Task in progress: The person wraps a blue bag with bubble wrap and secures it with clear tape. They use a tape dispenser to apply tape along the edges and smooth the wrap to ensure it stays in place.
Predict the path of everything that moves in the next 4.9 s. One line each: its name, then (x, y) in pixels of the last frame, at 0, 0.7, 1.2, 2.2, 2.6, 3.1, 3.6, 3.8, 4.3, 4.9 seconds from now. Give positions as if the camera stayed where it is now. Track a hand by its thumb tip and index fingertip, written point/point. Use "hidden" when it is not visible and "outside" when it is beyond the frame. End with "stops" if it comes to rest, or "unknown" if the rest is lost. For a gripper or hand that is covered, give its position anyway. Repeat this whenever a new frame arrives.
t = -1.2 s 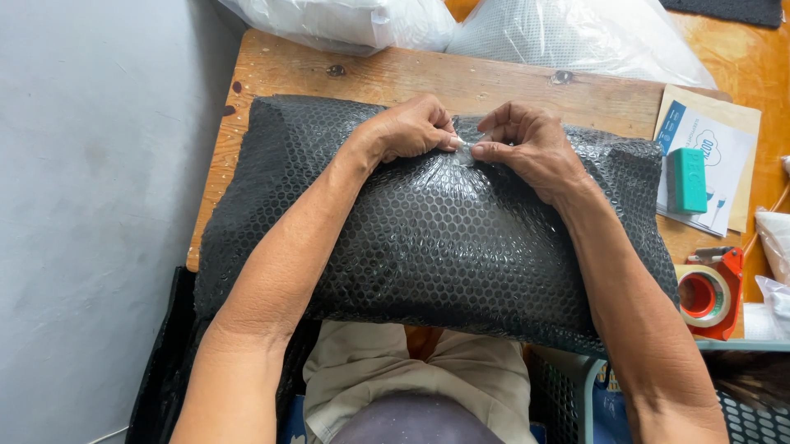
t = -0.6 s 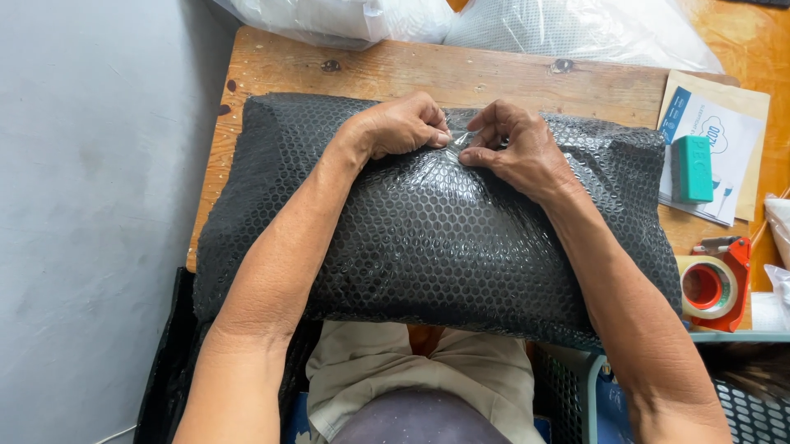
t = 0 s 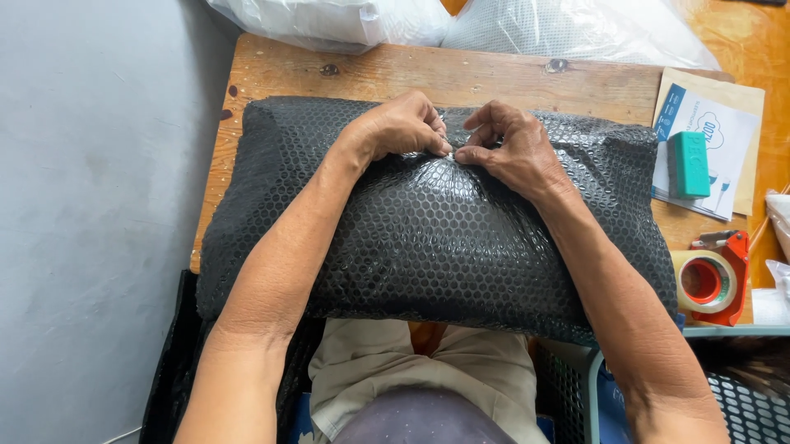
black bubble-wrapped package: (437, 218) (437, 218) (437, 218) (437, 218) (437, 218) (437, 218) (437, 218) (437, 218) (437, 218) (456, 219)
piece of clear tape: (454, 141) (458, 134) (459, 131) (455, 149) (437, 154) (434, 169) stops
left hand: (446, 153)/(446, 149) (446, 152)/(448, 144) (440, 146)/(437, 139) (437, 133)/(451, 138) (417, 132)/(453, 139) (445, 146)/(459, 139) (446, 154)/(442, 157) (441, 164)/(427, 138) (445, 161)/(441, 134) (361, 115)/(339, 105)
right hand: (456, 160)/(463, 130) (449, 152)/(496, 100) (455, 146)/(496, 104) (456, 129)/(478, 115) (436, 155)/(438, 124) (434, 220)/(475, 160) (425, 227)/(450, 146) (411, 218)/(462, 157) (406, 197)/(455, 138) (560, 284)/(602, 261)

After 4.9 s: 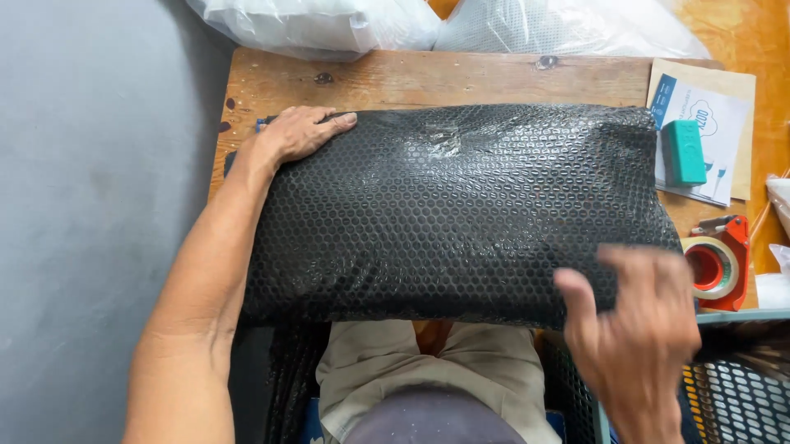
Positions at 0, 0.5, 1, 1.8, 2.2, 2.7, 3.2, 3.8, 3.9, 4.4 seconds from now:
black bubble-wrapped package: (454, 216) (454, 211) (472, 240) (455, 184) (460, 174) stops
left hand: (356, 118)/(334, 110) (313, 199)/(314, 198) (523, 366)/(472, 388) (434, 202)/(428, 178) (439, 207)/(422, 152) (444, 211)/(421, 152) (440, 238)/(417, 152) (445, 219)/(413, 155) (447, 227)/(414, 155) (451, 270)/(415, 160)
right hand: (557, 272)/(599, 248) (550, 185)/(576, 190) (459, 121)/(461, 96) (416, 186)/(444, 118) (455, 208)/(480, 137) (451, 213)/(475, 140) (435, 204)/(480, 143) (438, 235)/(478, 153) (441, 245)/(478, 153) (437, 208)/(480, 150)

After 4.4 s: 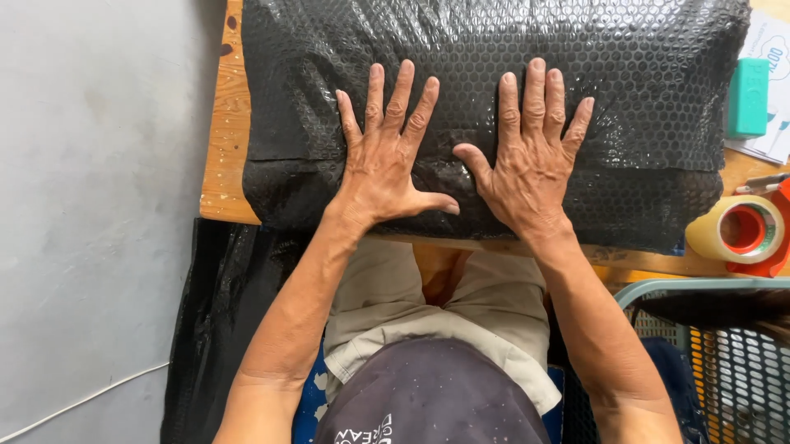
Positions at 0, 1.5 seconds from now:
left hand: (463, 216)/(432, 88) (490, 179)/(448, 92)
right hand: (454, 145)/(509, 77) (784, 234)/outside

